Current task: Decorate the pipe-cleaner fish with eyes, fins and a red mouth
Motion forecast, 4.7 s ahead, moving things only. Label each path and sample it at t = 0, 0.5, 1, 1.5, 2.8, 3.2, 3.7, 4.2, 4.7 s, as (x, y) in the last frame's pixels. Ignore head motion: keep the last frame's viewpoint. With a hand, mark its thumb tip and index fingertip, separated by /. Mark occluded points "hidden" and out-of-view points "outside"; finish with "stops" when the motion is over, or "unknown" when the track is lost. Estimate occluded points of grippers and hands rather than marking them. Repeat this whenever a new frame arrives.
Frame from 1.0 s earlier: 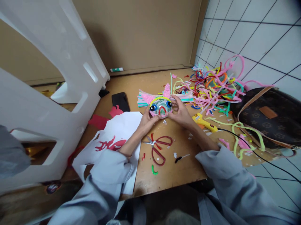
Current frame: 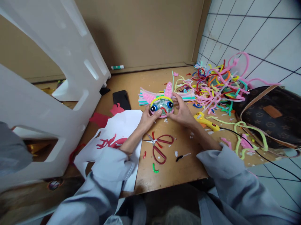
left hand: (163, 109)/(158, 104) (166, 114)/(160, 104) (166, 114)/(160, 106) (167, 116)/(159, 105) (164, 111)/(157, 101) (163, 110)/(155, 101) (165, 114)/(155, 102) (167, 114)/(156, 98) (167, 113)/(157, 99)
right hand: (165, 114)/(170, 92) (166, 115)/(170, 92) (166, 115)/(171, 91) (167, 115)/(172, 92) (176, 105)/(176, 97) (177, 104)/(175, 102) (177, 102)/(174, 98) (175, 105)/(171, 98) (175, 105)/(171, 99)

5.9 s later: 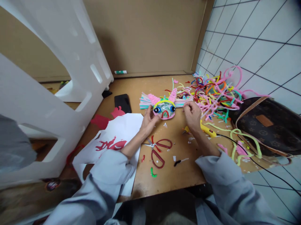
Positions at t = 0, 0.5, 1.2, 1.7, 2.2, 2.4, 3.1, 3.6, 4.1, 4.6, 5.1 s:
white paper sheet with red cutout: (109, 142) (109, 142) (109, 142) (109, 142) (118, 153) (118, 150) (104, 144) (112, 146) stops
left hand: (161, 114)/(155, 104) (143, 107)/(142, 104) (168, 122)/(171, 124) (153, 111)/(154, 118) unknown
right hand: (186, 108)/(184, 108) (190, 103)/(188, 107) (186, 109)/(186, 113) (185, 143)/(186, 149) (132, 182)/(130, 176) (129, 182)/(126, 174) (149, 169)/(145, 175) (170, 161)/(166, 168) (177, 160)/(175, 159) (185, 152)/(175, 149) (174, 151)/(175, 155)

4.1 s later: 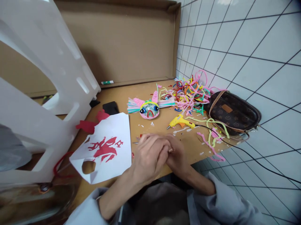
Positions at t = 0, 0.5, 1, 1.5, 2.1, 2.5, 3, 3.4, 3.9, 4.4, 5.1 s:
yellow pipe cleaner: hidden hidden hidden hidden hidden hidden hidden (191, 80) (188, 81) (206, 49) (196, 75)
left hand: (165, 145)/(168, 150) (161, 138)/(160, 146) (151, 140)/(154, 149) (149, 133)/(154, 138) (146, 130)/(148, 138) (147, 131)/(147, 139) (148, 130)/(149, 136) (150, 132)/(150, 138) (147, 129)/(148, 136) (149, 131)/(149, 137) (150, 132)/(151, 138)
right hand: (160, 146)/(157, 145) (165, 139)/(158, 139) (152, 136)/(156, 141) (165, 99)/(169, 106) (175, 84)/(177, 85) (175, 84)/(175, 87) (182, 93)/(177, 92) (191, 88)/(188, 87) (189, 82)/(190, 83) (197, 63)/(208, 44) (201, 75)/(199, 73)

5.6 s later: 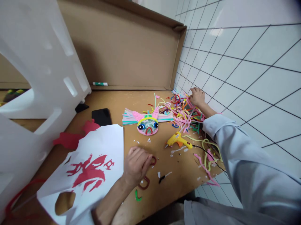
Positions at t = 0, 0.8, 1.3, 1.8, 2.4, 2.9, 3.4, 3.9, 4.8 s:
bunch of green, white and red pipe cleaners: hidden (174, 89) (179, 82) (185, 74) (191, 76) (198, 78) (189, 80) (188, 75) (185, 100)
short thin dark pipe cleaner: hidden hidden hidden hidden hidden hidden hidden (179, 89) (170, 118)
left hand: (150, 154)/(150, 162) (142, 152)/(146, 156) unknown

